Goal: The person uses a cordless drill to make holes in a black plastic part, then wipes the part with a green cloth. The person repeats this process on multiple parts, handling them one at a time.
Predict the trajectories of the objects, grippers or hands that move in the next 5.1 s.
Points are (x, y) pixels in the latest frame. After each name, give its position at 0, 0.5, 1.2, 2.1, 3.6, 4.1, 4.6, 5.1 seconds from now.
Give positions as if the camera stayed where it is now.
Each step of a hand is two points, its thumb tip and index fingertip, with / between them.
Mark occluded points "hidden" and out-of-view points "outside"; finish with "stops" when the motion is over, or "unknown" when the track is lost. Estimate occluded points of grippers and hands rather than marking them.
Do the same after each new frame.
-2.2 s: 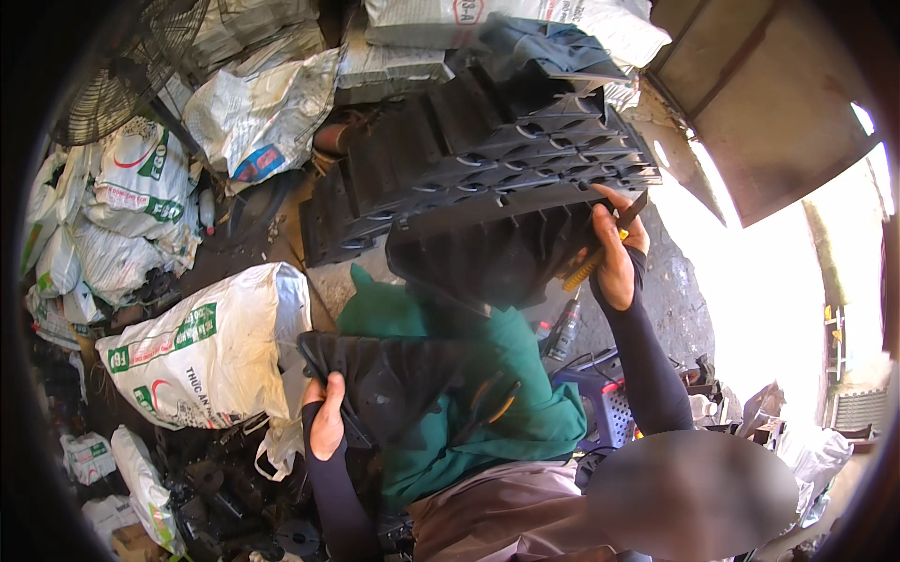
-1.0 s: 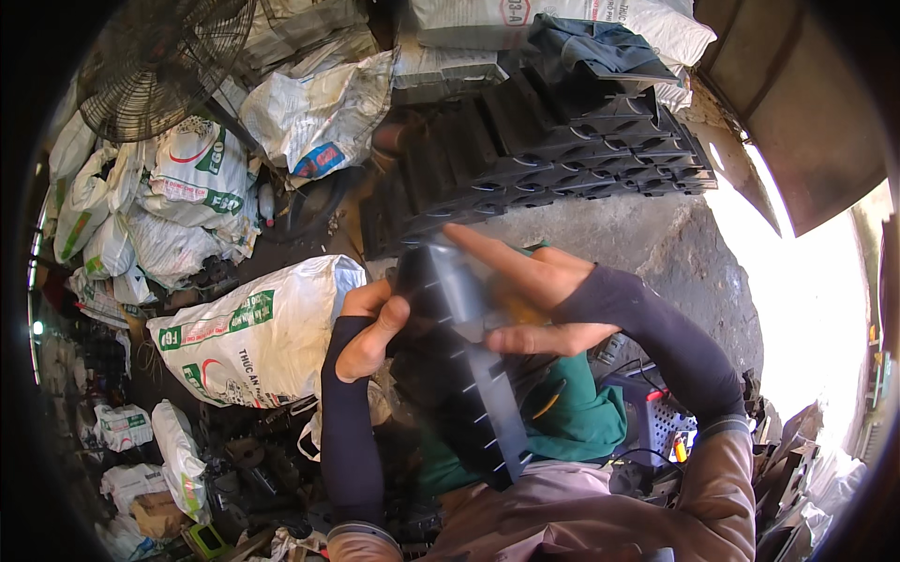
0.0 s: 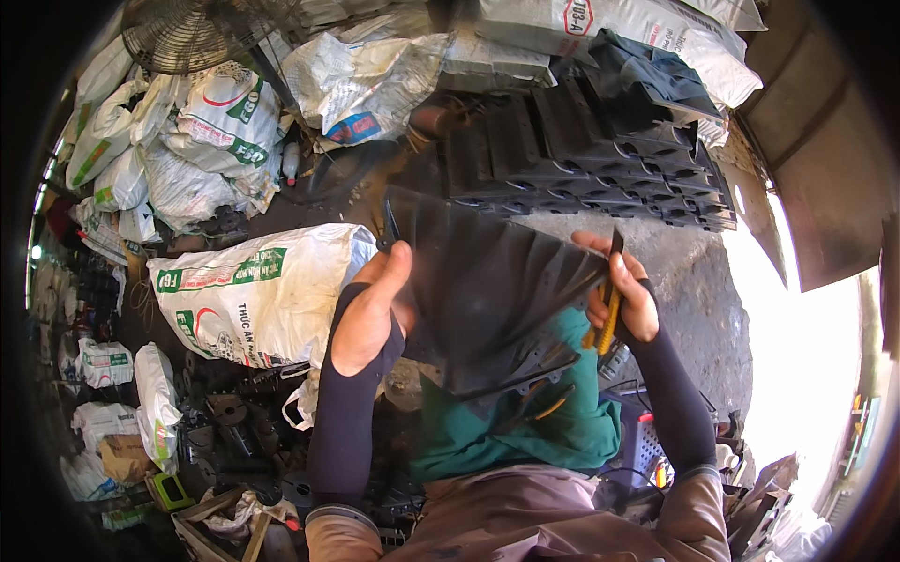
black ribbed plastic half-shell: (485, 295) (488, 287) (480, 303) (477, 301) (470, 295) (469, 287) (462, 288) (461, 291)
yellow utility knife: (609, 302) (596, 292) (561, 333) (569, 327) (562, 327) (563, 328) (561, 323) (567, 320)
left hand: (398, 247)/(417, 271) (416, 257)/(448, 248) (422, 272)/(453, 287) (409, 276)/(451, 279) (391, 283)/(422, 272) (391, 277)/(432, 275) (378, 296)/(415, 283) (378, 285)/(407, 270)
right hand: (621, 255)/(580, 238) (590, 235)/(583, 212) (553, 349)/(562, 318) (531, 342)/(533, 320) (526, 339)/(552, 307) (514, 345)/(540, 326) (517, 334)/(530, 309) (522, 339)/(535, 316)

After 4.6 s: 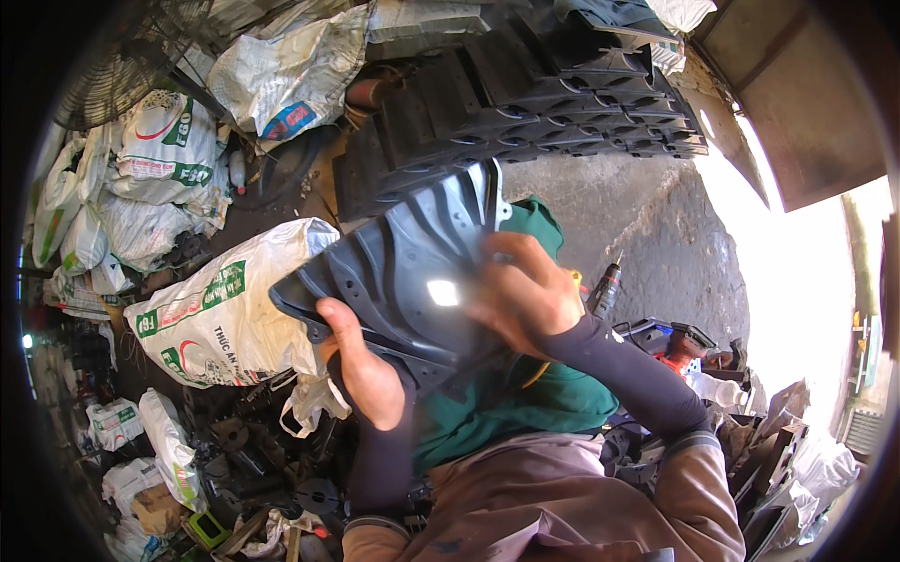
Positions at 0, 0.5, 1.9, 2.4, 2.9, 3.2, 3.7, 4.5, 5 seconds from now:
black ribbed plastic half-shell: (401, 271) (402, 275) (444, 298) (417, 277) (416, 278) (416, 278) (419, 271) (422, 281) (407, 292)
black ribbed plastic half-shell: hidden hidden (545, 382) (523, 384) (506, 383) stops
yellow utility knife: (523, 288) (528, 284) (616, 344) (579, 321) (491, 281) (482, 275) (483, 270) (486, 277) (496, 303)
left hand: (308, 304)/(353, 276) (305, 292)/(342, 264) (429, 301)/(359, 266) (401, 301)/(345, 267) (402, 311)/(358, 240) (412, 322)/(365, 253) (428, 311)/(370, 256) (410, 291)/(378, 292) (406, 317)/(373, 294)
right hand: (477, 309)/(484, 279) (482, 313)/(491, 287) (587, 356)/(600, 352) (558, 341)/(570, 318) (479, 311)/(459, 278) (461, 303)/(448, 265) (456, 298)/(448, 270) (478, 289)/(477, 241) (451, 320)/(453, 256)

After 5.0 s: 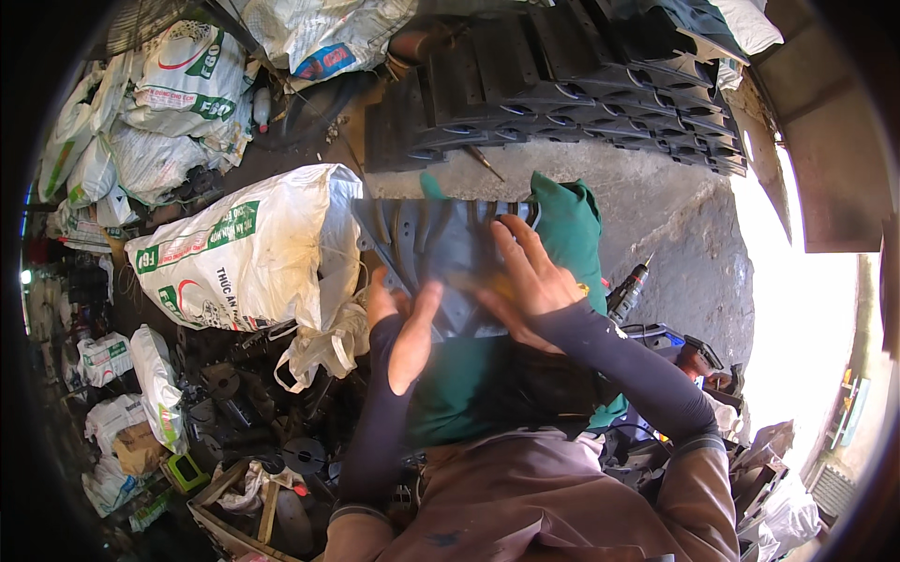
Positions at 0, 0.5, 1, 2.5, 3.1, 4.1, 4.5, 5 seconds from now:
black ribbed plastic half-shell: (443, 260) (443, 252) (440, 252) (400, 215) (362, 221) (477, 254) (482, 258) (484, 250)
black ribbed plastic half-shell: (546, 382) (546, 382) (546, 382) (546, 382) (568, 383) (481, 252) (485, 255) (488, 247)
yellow utility knife: (541, 289) (549, 298) (552, 306) (540, 435) (545, 421) stops
left hand: (438, 288)/(402, 255) (457, 290)/(419, 258) (449, 287)/(399, 259) (380, 245)/(372, 216) (356, 256)/(367, 215) (469, 287)/(464, 247) (479, 288)/(464, 247) (477, 286)/(472, 253)
right hand: (487, 298)/(501, 230) (487, 301)/(498, 276) (483, 299)/(495, 282) (540, 423)/(547, 399) (585, 374)/(587, 345) (485, 299)/(482, 224) (482, 302)/(477, 231) (494, 302)/(497, 229)

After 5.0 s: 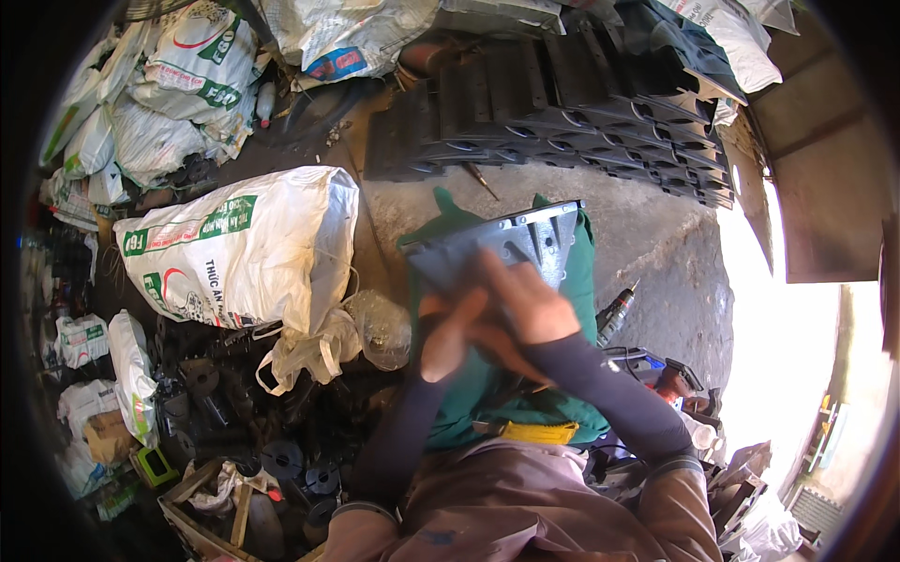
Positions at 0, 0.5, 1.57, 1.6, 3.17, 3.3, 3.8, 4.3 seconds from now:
black ribbed plastic half-shell: (489, 264) (510, 271) (519, 289) (517, 287) (519, 243) (526, 251) (477, 253) (520, 278)
black ribbed plastic half-shell: (502, 260) (535, 295) (549, 319) (548, 317) (537, 269) (550, 280) (493, 252) (536, 278)
left hand: (479, 299)/(474, 267) (497, 331)/(499, 302) (477, 350)/(478, 316) (474, 350)/(474, 315) (520, 278)/(494, 250) (548, 324)/(531, 286) (444, 256)/(459, 239) (496, 270)/(501, 260)
right hand: (496, 314)/(507, 245) (616, 236)/(576, 232) (634, 230)/(586, 217) (634, 231)/(585, 217) (603, 225)/(560, 217) (600, 231)/(564, 214) (568, 344)/(573, 329) (534, 413)/(534, 404)

